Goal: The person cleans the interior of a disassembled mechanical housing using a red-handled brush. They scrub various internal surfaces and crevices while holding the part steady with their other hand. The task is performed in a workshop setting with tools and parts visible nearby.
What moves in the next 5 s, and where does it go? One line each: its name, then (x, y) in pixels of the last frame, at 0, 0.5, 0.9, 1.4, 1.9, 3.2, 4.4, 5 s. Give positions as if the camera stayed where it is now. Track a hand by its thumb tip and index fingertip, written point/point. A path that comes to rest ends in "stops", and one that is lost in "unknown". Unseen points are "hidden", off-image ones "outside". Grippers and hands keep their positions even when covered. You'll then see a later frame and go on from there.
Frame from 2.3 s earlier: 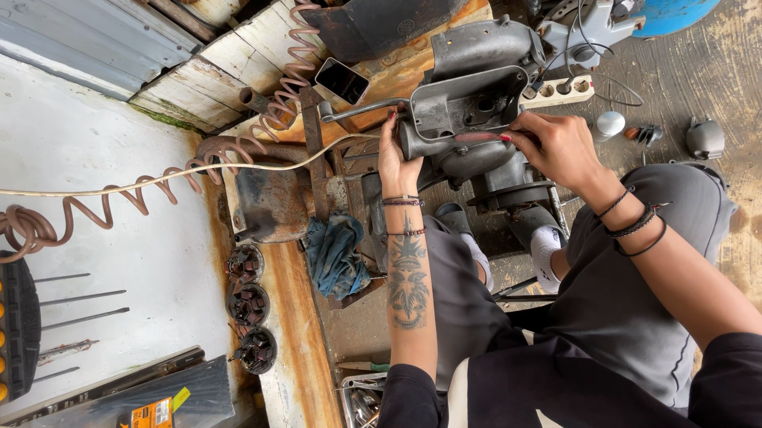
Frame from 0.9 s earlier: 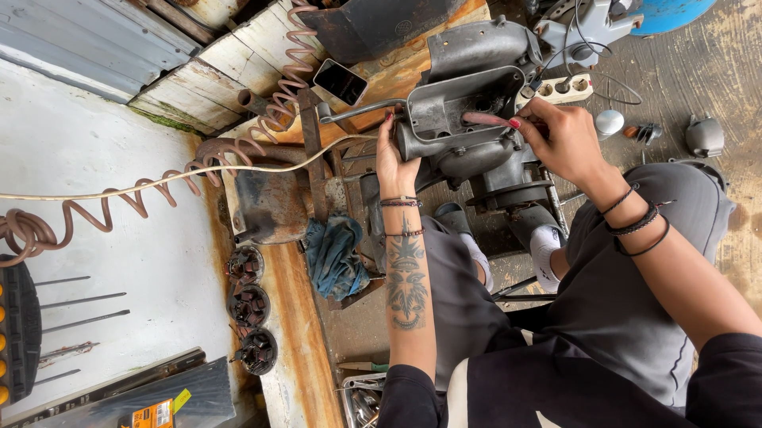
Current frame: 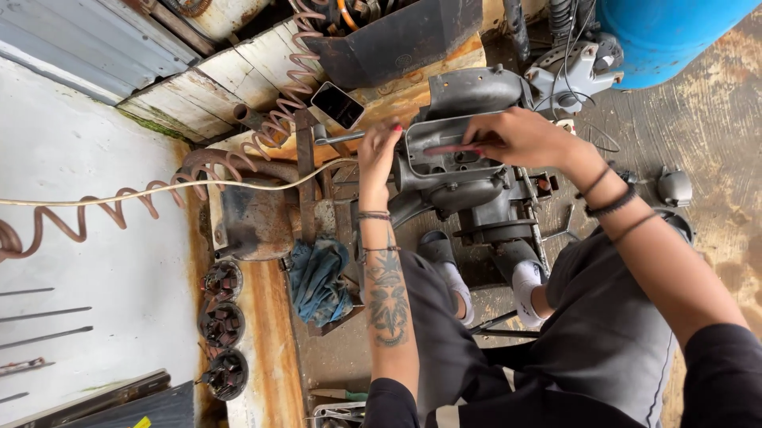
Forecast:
red-handled wire brush: (479, 147) (478, 139) (482, 140) (478, 142) (491, 108) (504, 89) (454, 75) (349, 160)
left hand: (401, 125)/(397, 117) (436, 119)/(433, 124) (426, 113)/(432, 128) (420, 113)/(426, 137) (417, 115)/(399, 141) (418, 116)/(397, 142) (402, 106)/(404, 104) (355, 165)/(349, 147)
right hand: (481, 153)/(468, 141) (471, 146)/(462, 140) (479, 144)/(464, 139) (480, 144)/(465, 137) (506, 105)/(497, 89) (515, 68)/(515, 65) (489, 71)/(473, 74) (444, 116)/(437, 102)

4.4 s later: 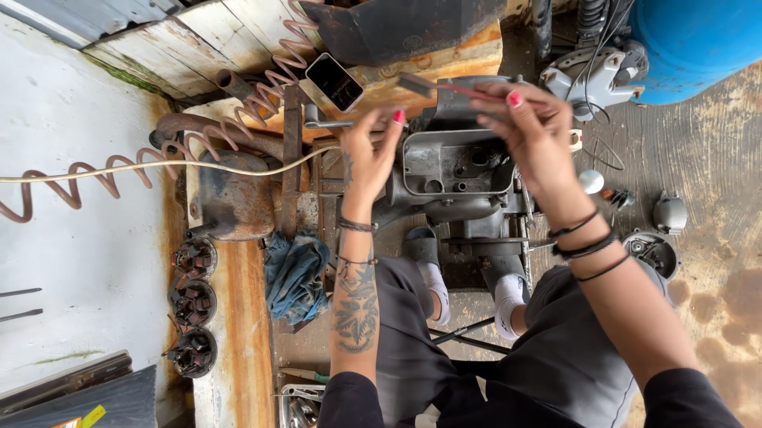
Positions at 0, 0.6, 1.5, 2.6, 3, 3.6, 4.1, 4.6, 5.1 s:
red-handled wire brush: (467, 92) (338, 164) (407, 217) (421, 222) (422, 221) (414, 230) (400, 223) (404, 239) (389, 239)
left hand: (403, 115)/(406, 111) (343, 171)/(340, 149) (417, 195)/(405, 198) (429, 208)/(429, 204) (430, 204)/(431, 196) (416, 207)/(424, 202) (402, 201)/(409, 209) (401, 236)/(403, 222) (388, 226)/(385, 206)
right hand: (507, 95)/(489, 93) (449, 134)/(444, 118) (453, 169)/(449, 134) (457, 172)/(448, 134) (457, 173)/(450, 136) stops

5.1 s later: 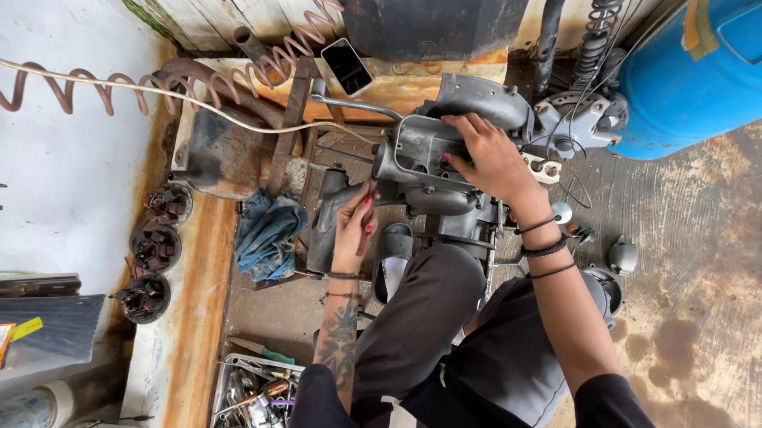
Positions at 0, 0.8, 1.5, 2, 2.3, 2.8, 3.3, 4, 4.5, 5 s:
red-handled wire brush: (368, 212) (374, 202) (409, 197) (402, 196) (384, 202) (398, 198) (397, 206) (392, 219) (413, 142) (467, 115)
left hand: (370, 199)/(371, 180) (380, 185)/(386, 182) (409, 192)/(416, 176) (401, 191)/(411, 189) (389, 182)/(397, 184) (401, 190)/(410, 192) (395, 196)/(403, 193) (391, 214)/(397, 196) (413, 151)/(381, 102) (470, 134)/(430, 61)
right hand: (448, 159)/(445, 121) (451, 159)/(448, 121) (449, 158)/(445, 120) (449, 157)/(446, 120) (449, 158)/(446, 120) (450, 158)/(447, 121) (450, 155)/(446, 119) (451, 156)/(444, 120) (453, 143)/(441, 130) (466, 124)/(465, 127)

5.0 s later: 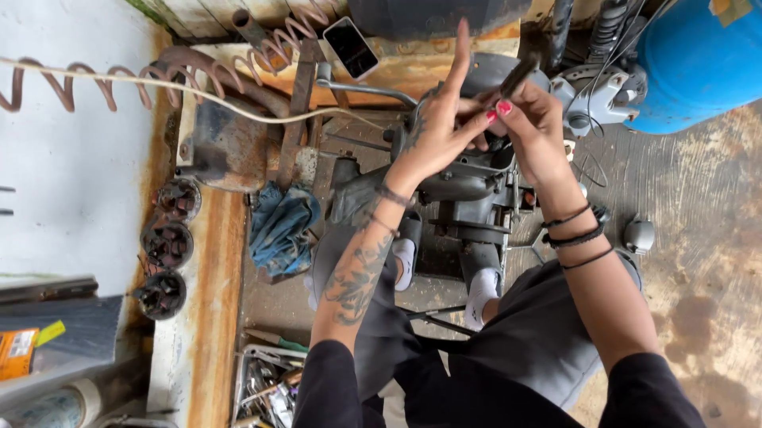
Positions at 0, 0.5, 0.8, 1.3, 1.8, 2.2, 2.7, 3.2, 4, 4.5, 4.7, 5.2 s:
red-handled wire brush: (498, 100) (509, 122) (466, 127) (467, 146) (479, 149) (482, 141) (487, 147) (488, 146) (489, 145) (476, 143) (473, 143) (468, 133)
left hand: (498, 120)/(460, 43) (403, 93)/(398, 68) (422, 115)/(417, 104) (422, 118)/(421, 104) (423, 113)/(419, 106) (425, 112)/(419, 109) (425, 114)/(417, 105) (399, 115)/(403, 100) (389, 126)/(399, 108) (388, 127)/(401, 108) (388, 123)/(400, 107) (390, 118)/(402, 117)
right hand: (497, 110)/(495, 113) (499, 101)/(502, 117) (450, 132)/(452, 125) (455, 152)/(454, 145) (461, 151)/(461, 141) (468, 147)/(469, 137) (472, 151)/(473, 141) (477, 150)/(476, 140) (476, 149)/(478, 138) (468, 145)/(469, 134) (467, 147)/(465, 137) (459, 141)/(459, 128)

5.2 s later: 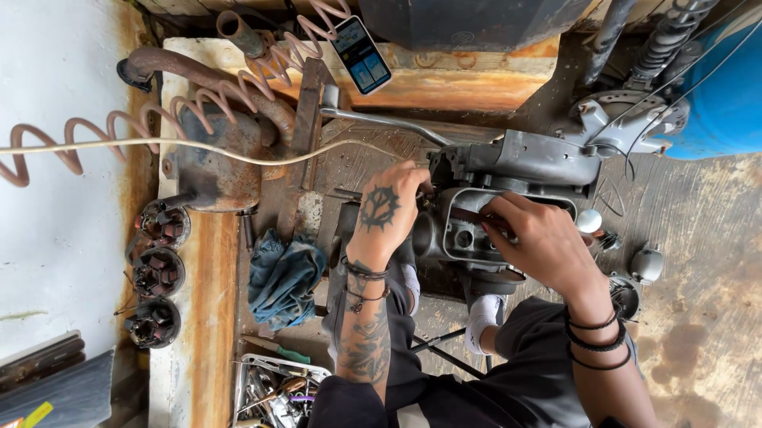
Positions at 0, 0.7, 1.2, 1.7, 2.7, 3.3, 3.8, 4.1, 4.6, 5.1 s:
left hand: (410, 187)/(424, 187) (413, 176)/(424, 187) (413, 174)/(423, 188) (415, 172)/(425, 184) (413, 175)/(423, 186) (359, 75)/(367, 43) (356, 48)/(359, 34) (358, 41)/(346, 19) (352, 46)/(364, 21) (350, 67)/(360, 27)
right hand: (491, 232)/(493, 218) (492, 234)/(495, 219) (488, 228)/(491, 213) (488, 232)/(488, 218) (486, 234)/(483, 225) (487, 230)/(493, 224) (491, 219)/(494, 215) stops

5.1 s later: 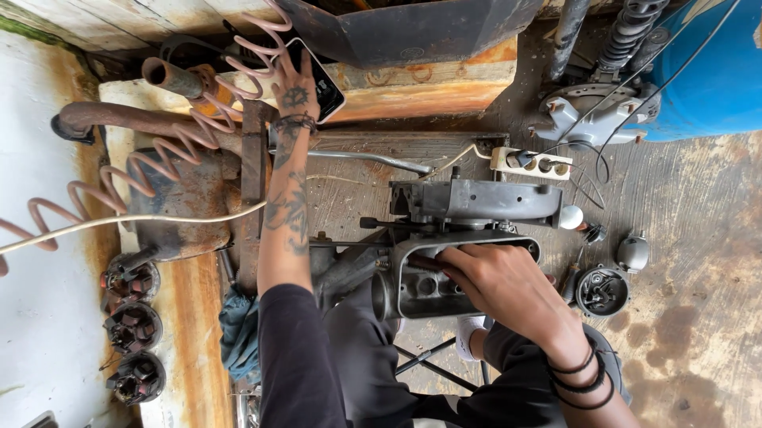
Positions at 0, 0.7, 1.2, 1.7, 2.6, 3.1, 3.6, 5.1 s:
red-handled wire brush: (464, 271) (477, 300) (495, 269) (482, 264) (475, 280) (490, 278) (482, 275) (496, 266)
left hand: (301, 93)/(304, 51) (413, 251)/(417, 223) (397, 259)/(395, 234) (387, 249)/(386, 234) (387, 240)/(379, 224) (386, 244)/(380, 234) (382, 244)/(384, 230) (377, 257)/(374, 238)
right hand: (446, 272)/(453, 269) (455, 300)/(449, 285) (469, 277)/(469, 266) (457, 266)/(460, 260) (446, 280)/(454, 284) (455, 273)/(464, 276) (469, 270)/(464, 264) (456, 280)/(438, 272)

